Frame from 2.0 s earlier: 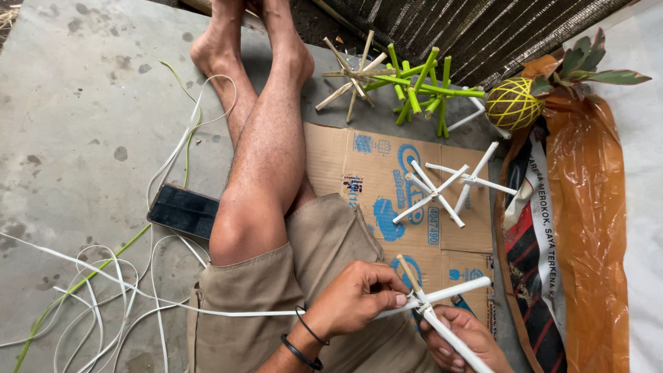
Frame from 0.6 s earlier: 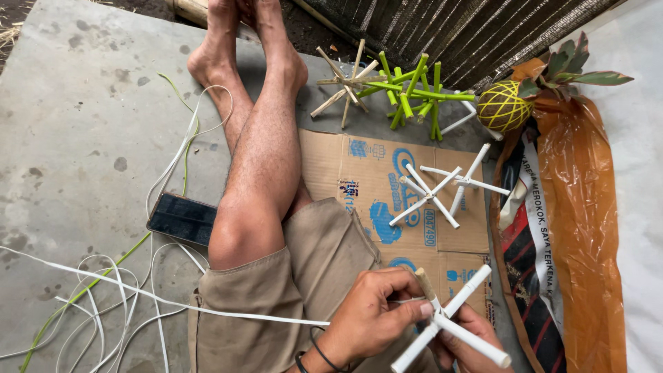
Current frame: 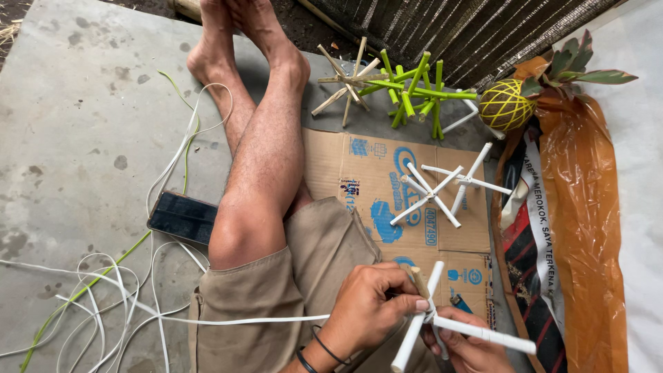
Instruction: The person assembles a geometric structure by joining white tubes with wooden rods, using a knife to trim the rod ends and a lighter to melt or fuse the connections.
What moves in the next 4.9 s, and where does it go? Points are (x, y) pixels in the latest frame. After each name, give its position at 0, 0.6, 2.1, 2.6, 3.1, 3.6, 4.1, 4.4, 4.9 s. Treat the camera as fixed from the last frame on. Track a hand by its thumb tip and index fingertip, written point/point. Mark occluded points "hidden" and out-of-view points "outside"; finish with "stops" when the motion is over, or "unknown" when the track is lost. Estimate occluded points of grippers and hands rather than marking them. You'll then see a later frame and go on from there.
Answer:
white-wrapped wooden stick star frame: (429, 316) (433, 313) (436, 287) (443, 303) (433, 297) (426, 292) (430, 301) (431, 302) (426, 316)
left hand: (423, 304)/(412, 298) (413, 304)/(416, 297) (427, 280)/(408, 283) (431, 285)/(418, 283) (418, 280)/(410, 282) (418, 286)/(409, 280) (411, 288)/(409, 283) (411, 287)/(405, 284) (412, 294)/(402, 295)
right hand: (443, 329)/(430, 326) (455, 334)/(435, 329) (440, 314)/(441, 305) (464, 329)/(439, 330) (449, 321)/(448, 303) (439, 314)/(448, 301) (442, 318)/(427, 333) (447, 321)/(426, 321) (448, 334)/(431, 318)

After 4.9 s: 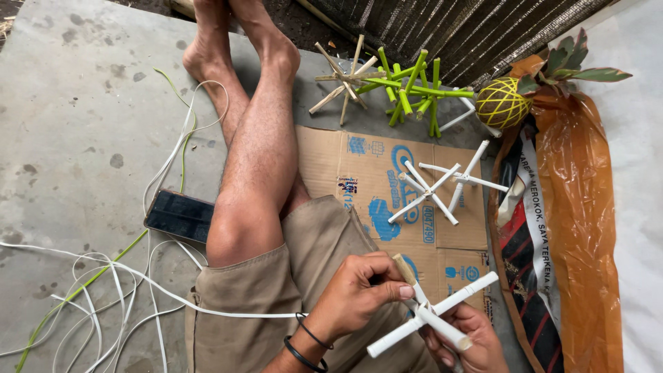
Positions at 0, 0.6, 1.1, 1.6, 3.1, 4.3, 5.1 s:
white-wrapped wooden stick star frame: (425, 314) (440, 321) (432, 314) (429, 313) (426, 310) (404, 339) (416, 302)
left hand: (411, 291)/(400, 292) (416, 294)/(422, 292) (408, 291)/(403, 294) (406, 293)/(406, 292) (408, 284)/(403, 285) (407, 310)/(392, 308) (397, 270)/(392, 276)
right hand: (446, 332)/(430, 316) (453, 337)/(432, 316) (450, 332)/(434, 323) (445, 325)/(441, 314) (435, 329)/(413, 323) (402, 364)/(411, 305) (432, 312)/(414, 326)

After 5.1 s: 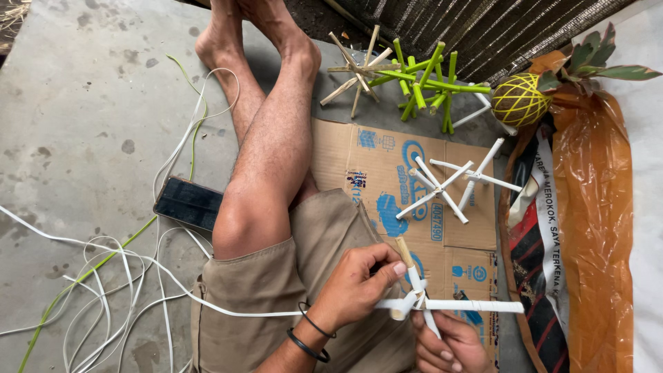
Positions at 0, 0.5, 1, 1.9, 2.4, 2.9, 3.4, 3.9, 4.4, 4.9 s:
white-wrapped wooden stick star frame: (421, 300) (422, 300) (426, 285) (428, 308) (415, 312) (416, 310) (419, 310) (418, 303) (425, 300) (423, 295)
left hand: (403, 268)/(397, 273) (402, 276)/(399, 280) (412, 272)/(399, 272) (407, 278)/(411, 273) (409, 282)/(406, 280) (405, 279)/(411, 277) (402, 278)/(394, 286) (397, 287)/(391, 291) (408, 281)/(400, 282) (410, 278)/(401, 281)
right hand: (436, 311)/(417, 324) (439, 319)/(420, 321) (423, 307)/(425, 295) (447, 327)/(425, 311) (425, 330)/(431, 297) (435, 328)/(421, 311) (440, 331)/(420, 324) (432, 325)/(423, 308) (422, 315)/(420, 305) (430, 306)/(432, 296)

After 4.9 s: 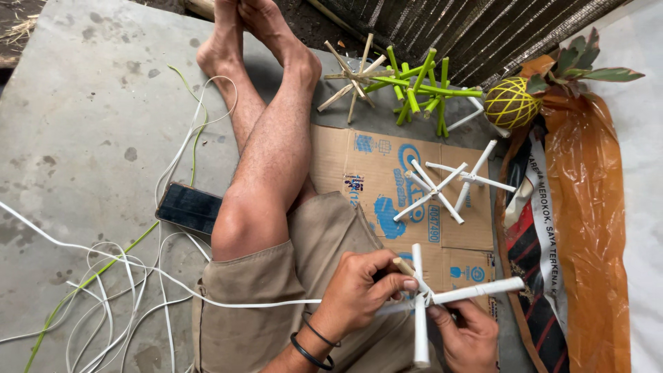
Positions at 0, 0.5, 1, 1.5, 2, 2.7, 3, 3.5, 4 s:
white-wrapped wooden stick star frame: (425, 297) (423, 291) (428, 308) (423, 307) (420, 291) (424, 303) (422, 297) (435, 314) (431, 326)
right hand: (432, 309)/(434, 299) (427, 312)/(436, 300) (442, 328)/(423, 333) (432, 330)/(419, 317) (431, 312)/(438, 303) (428, 332)/(414, 328) (424, 326)/(421, 308) (439, 317)/(447, 310) (452, 336)/(442, 349)

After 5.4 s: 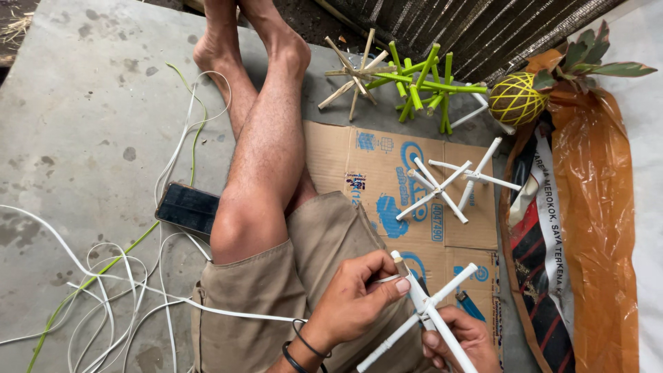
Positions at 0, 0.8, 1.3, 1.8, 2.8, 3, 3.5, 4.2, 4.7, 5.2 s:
white-wrapped wooden stick star frame: (427, 308) (428, 305) (423, 309) (429, 301) (433, 315) (428, 318) (426, 322) (421, 316) (420, 303) (427, 299)
left hand: (407, 284)/(396, 286) (408, 282)/(393, 283) (418, 289)/(391, 292) (423, 293)/(397, 296) (402, 280)/(397, 284) (403, 278)/(406, 279) (410, 288)/(411, 279) (405, 284)/(388, 289) (407, 284)/(379, 287) (408, 276)/(385, 285)
right hand: (428, 334)/(426, 323) (430, 323)/(432, 313) (429, 317)/(439, 313) (433, 316)/(446, 301) (449, 336)/(425, 330) (438, 341)/(420, 338) (432, 343)/(420, 330) (439, 329)/(434, 316) (430, 325)/(435, 308) (426, 313)/(434, 308)

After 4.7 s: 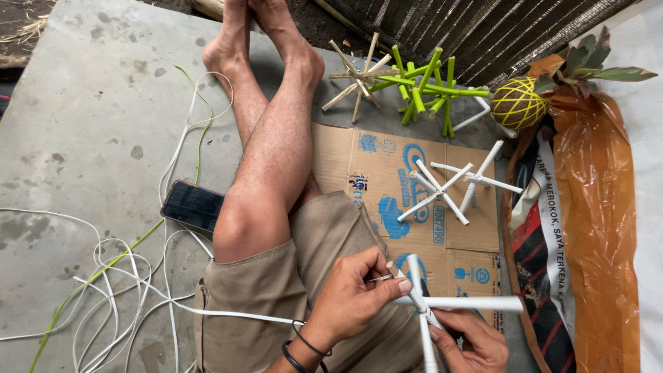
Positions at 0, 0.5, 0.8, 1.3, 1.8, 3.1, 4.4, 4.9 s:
white-wrapped wooden stick star frame: (421, 304) (428, 300) (424, 320) (434, 339) (429, 321) (442, 331) (420, 306) (422, 313)
left hand: (408, 284)/(380, 286) (409, 276)/(386, 285) (408, 284)/(394, 286) (407, 297)/(402, 289) (408, 292)/(389, 294) (408, 296)/(399, 292) (400, 282)/(379, 287) (397, 282)/(390, 279)
right hand: (431, 326)/(436, 309) (427, 314)/(435, 309) (433, 353)/(427, 323) (457, 344)/(431, 333) (451, 351)/(433, 340) (464, 343)/(435, 332) (426, 326)/(436, 316) (439, 334)/(424, 330)

